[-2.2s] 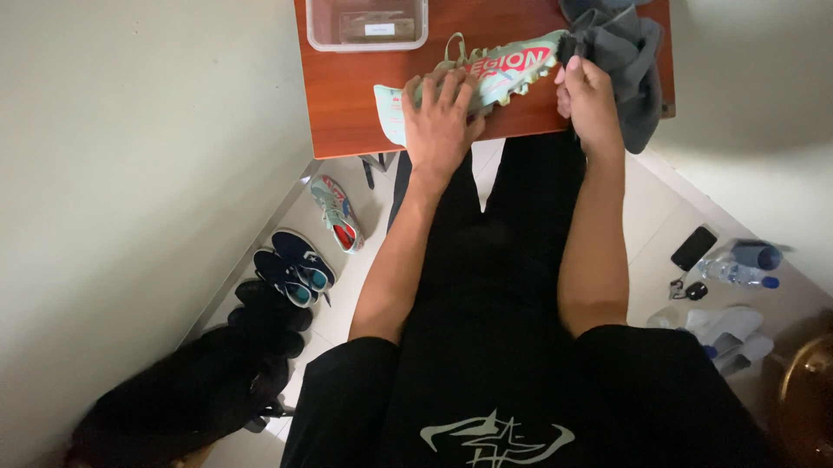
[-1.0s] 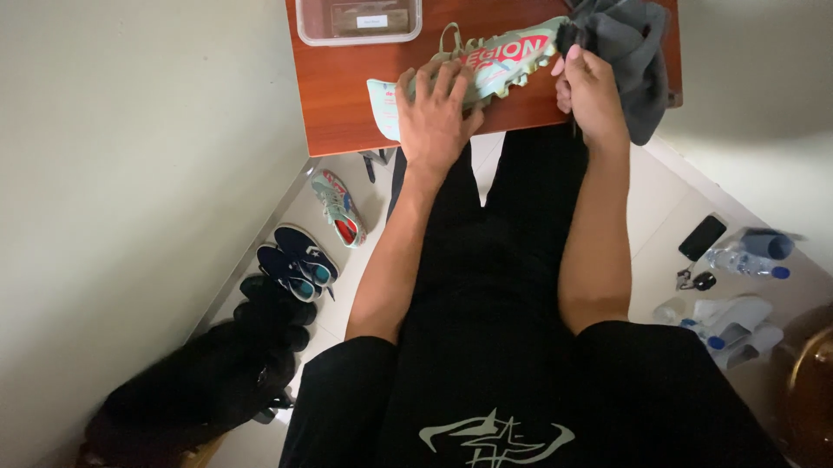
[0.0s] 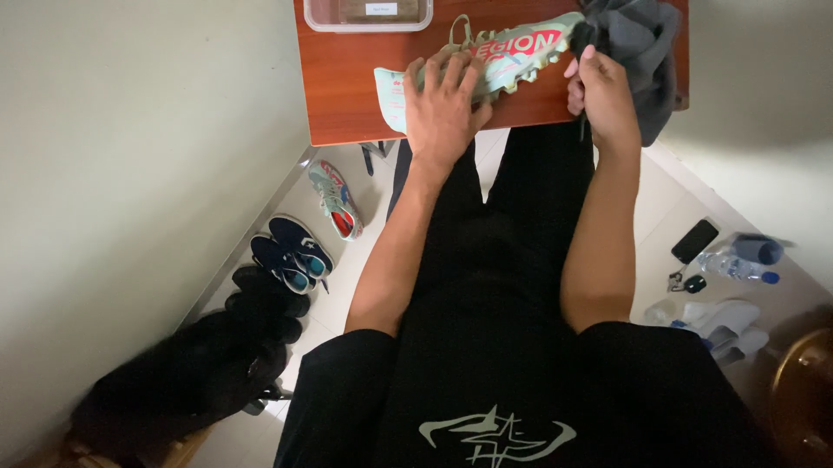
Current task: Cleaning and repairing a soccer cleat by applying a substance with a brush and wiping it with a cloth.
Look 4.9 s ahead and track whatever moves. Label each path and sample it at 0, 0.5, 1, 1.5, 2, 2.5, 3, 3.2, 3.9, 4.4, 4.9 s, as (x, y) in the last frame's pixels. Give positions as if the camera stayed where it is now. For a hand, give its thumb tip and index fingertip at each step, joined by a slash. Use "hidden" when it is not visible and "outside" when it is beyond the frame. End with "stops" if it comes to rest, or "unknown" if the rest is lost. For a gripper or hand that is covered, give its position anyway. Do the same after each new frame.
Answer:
mint green soccer cleat with red lettering: (482, 65) (482, 64) (483, 65) (496, 66) (534, 61) (538, 79) (509, 96) (509, 98) (510, 111) (515, 100) (519, 94)
black long-handled brush: (583, 65) (579, 60) (580, 63) (600, 57) (628, 47) (596, 99) (622, 79) (626, 68) (615, 56) (686, 39) (663, 58)
left hand: (482, 97)/(473, 58) (478, 100)/(473, 61) (476, 100)/(471, 63) (487, 97)/(482, 68) (530, 99)/(507, 78) (529, 157)/(532, 38) (525, 148)/(542, 54) (519, 151)/(547, 60) (529, 160)/(561, 75) (528, 154)/(568, 68) (542, 139)/(567, 62)
right hand: (590, 47)/(572, 76) (589, 39)/(568, 67) (586, 44)/(567, 76) (584, 47)/(582, 52) (547, 82)/(626, 5) (521, 129)/(590, 26) (638, 48)/(631, 73) (564, 65)/(591, 93) (523, 57)/(561, 80) (597, 42)/(620, 77) (527, 86)/(571, 98)

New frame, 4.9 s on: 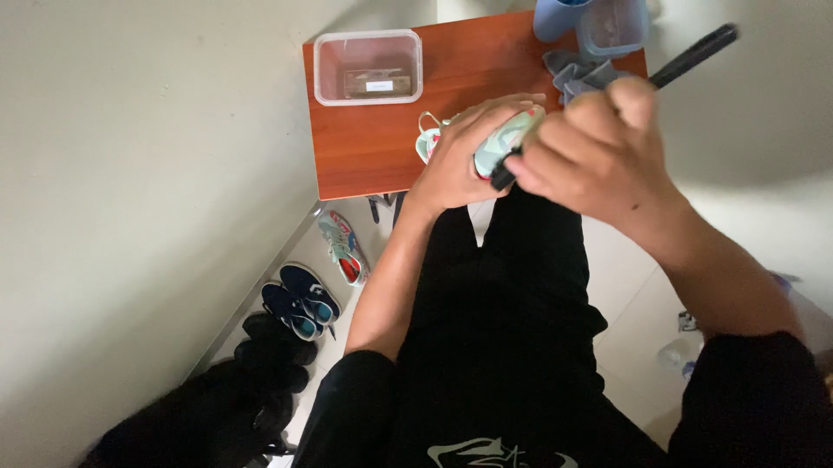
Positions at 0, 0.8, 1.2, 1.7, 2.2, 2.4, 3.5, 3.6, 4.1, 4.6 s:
black long-handled brush: (612, 107) (607, 122) (631, 115) (591, 102) (590, 107) (600, 102) (614, 98) (613, 101) (592, 98) (591, 103)
left hand: (520, 178)/(533, 112) (522, 172)/(525, 100) (508, 181)/(523, 108) stops
right hand: (499, 134)/(538, 143) (513, 143)/(541, 141) (547, 111)/(565, 129) (544, 109)/(567, 131) (544, 107)/(562, 135) (554, 91)/(561, 116) (557, 95)/(570, 116) (561, 99)/(570, 122) (545, 117)/(561, 135) (553, 106)/(568, 130)

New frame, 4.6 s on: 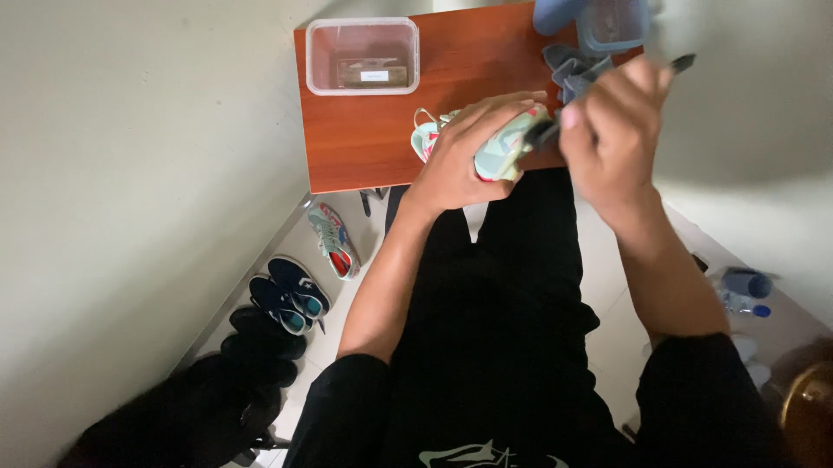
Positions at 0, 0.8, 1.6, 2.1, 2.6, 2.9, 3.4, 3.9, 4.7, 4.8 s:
mint green soccer cleat with red lettering: (498, 142) (504, 131) (498, 132) (490, 128) (462, 101) (479, 82) (516, 87) (537, 66) (526, 49) (532, 49)
black long-handled brush: (607, 100) (611, 132) (615, 119) (584, 103) (541, 121) (602, 109) (656, 47) (658, 43) (663, 54) (677, 44)
left hand: (513, 180)/(535, 108) (535, 170)/(531, 91) (514, 168)/(528, 91) (511, 166)/(518, 88) (488, 129)/(463, 47) (505, 106)/(489, 19) (523, 96)/(553, 21) (537, 97)/(574, 11) (533, 121)/(540, 3) (536, 120)/(549, 8)
right hand: (567, 102)/(579, 128) (520, 146)/(552, 148) (542, 123)/(569, 134) (572, 87)/(571, 122) (532, 128)/(524, 115) (596, 112)/(589, 94) (663, 63)/(662, 61) (657, 62)/(662, 38) (668, 57)/(662, 53) (678, 39)/(673, 39)

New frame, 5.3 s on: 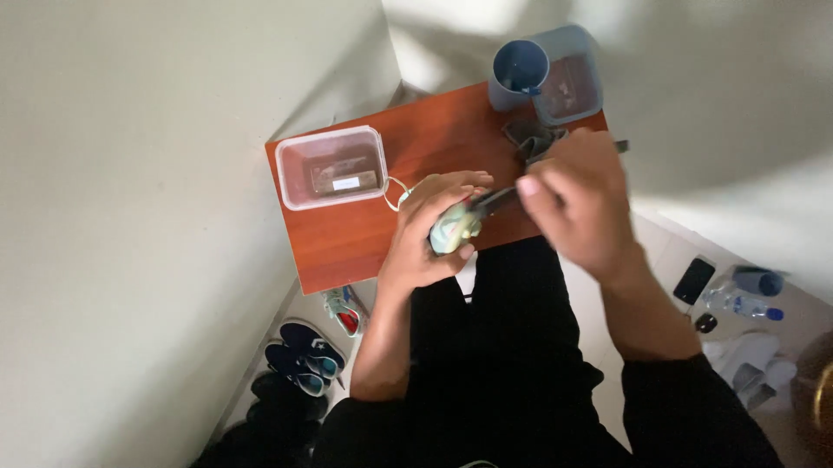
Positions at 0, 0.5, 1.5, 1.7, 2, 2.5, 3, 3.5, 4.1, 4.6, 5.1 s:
black long-handled brush: (547, 175) (537, 212) (580, 213) (555, 224) (541, 202) (510, 231) (534, 203) (539, 220) (544, 243) (536, 240) (517, 236)
left hand: (485, 250)/(479, 187) (484, 258)/(477, 203) (498, 254)/(481, 193) (505, 252)/(480, 196) (492, 255)/(475, 206) (485, 258)/(470, 207) (487, 257)/(473, 202) (497, 262)/(477, 204) (503, 264)/(473, 194) (491, 244)/(465, 187) (496, 260)/(469, 193)
right hand: (524, 172)/(528, 192) (501, 214)/(524, 231) (516, 212)/(552, 229) (489, 237)/(527, 236) (521, 190)/(539, 219) (499, 199)/(514, 238) (525, 182)/(535, 225) (505, 219)/(532, 241) (475, 262)/(515, 252) (470, 262)/(507, 245) (457, 256)/(490, 245)

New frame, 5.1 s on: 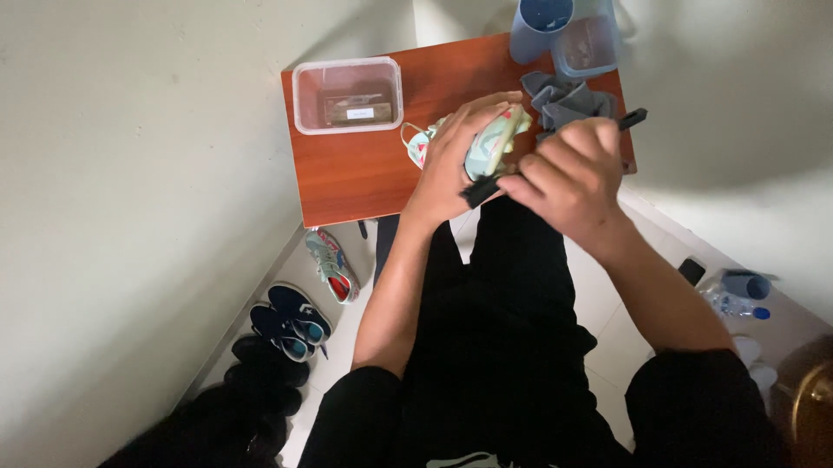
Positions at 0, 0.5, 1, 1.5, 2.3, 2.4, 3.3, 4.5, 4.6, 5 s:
mint green soccer cleat with red lettering: (487, 142) (487, 139) (480, 137) (484, 137) (493, 145) (493, 146) (479, 127) (474, 116) stops
black long-handled brush: (554, 156) (581, 144) (582, 140) (580, 140) (582, 143) (578, 140) (560, 139) (520, 147) (512, 163) (515, 158)
left hand: (530, 180)/(514, 103) (510, 173)/(508, 103) (499, 179)/(498, 103) (514, 170)/(502, 100) (514, 176)/(518, 111) (516, 175)/(521, 109) (503, 190)/(494, 76) (476, 118)/(492, 68) stops
right hand: (490, 174)/(524, 168) (519, 155)/(553, 159) (522, 147)/(552, 154) (525, 143)/(554, 152) (552, 139)/(564, 150) (546, 137)/(558, 149) (556, 128)/(556, 148) (507, 141)/(522, 155) (493, 153)/(513, 170) (488, 154)/(519, 159)

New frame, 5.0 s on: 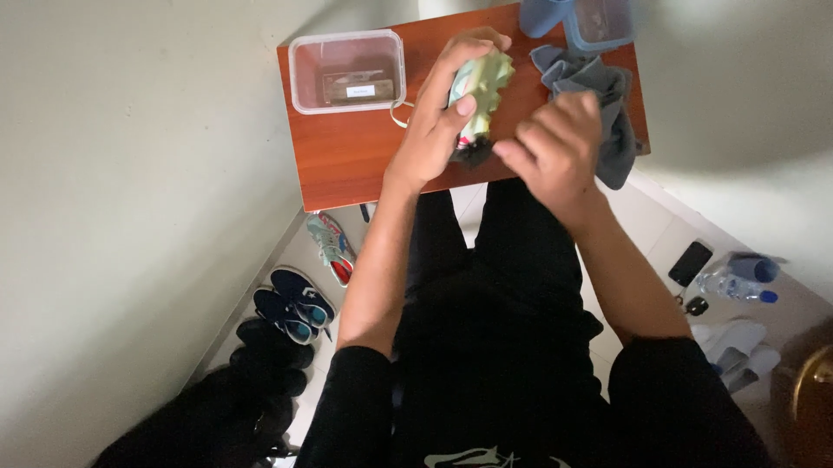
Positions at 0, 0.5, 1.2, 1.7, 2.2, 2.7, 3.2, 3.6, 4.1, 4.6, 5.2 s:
mint green soccer cleat with red lettering: (478, 100) (482, 102) (482, 101) (484, 101) (482, 98) (472, 87) (467, 85) (484, 93) (479, 92) (478, 104) (483, 116)
black long-handled brush: (518, 143) (536, 133) (523, 154) (522, 155) (516, 156) (505, 163) (500, 156) (516, 159) (526, 145) (556, 129) (553, 106)
left hand: (480, 101)/(497, 51) (487, 107)/(499, 54) (485, 108)/(498, 53) (482, 102)/(498, 50) (482, 99)/(498, 43) (461, 88)/(478, 34) (459, 88)/(468, 33) (486, 93)/(495, 38) (477, 90)/(486, 39) (449, 97)/(493, 53) (461, 105)/(508, 67)
right hand: (489, 140)/(522, 144) (521, 126)/(535, 137) (521, 142)/(530, 171) (518, 146)/(516, 178) (515, 149)/(514, 176) (498, 156)/(502, 181) (492, 153)/(504, 167) (497, 154)/(510, 165) (507, 144)/(518, 147) (496, 140)/(530, 142) (526, 92)/(550, 117)

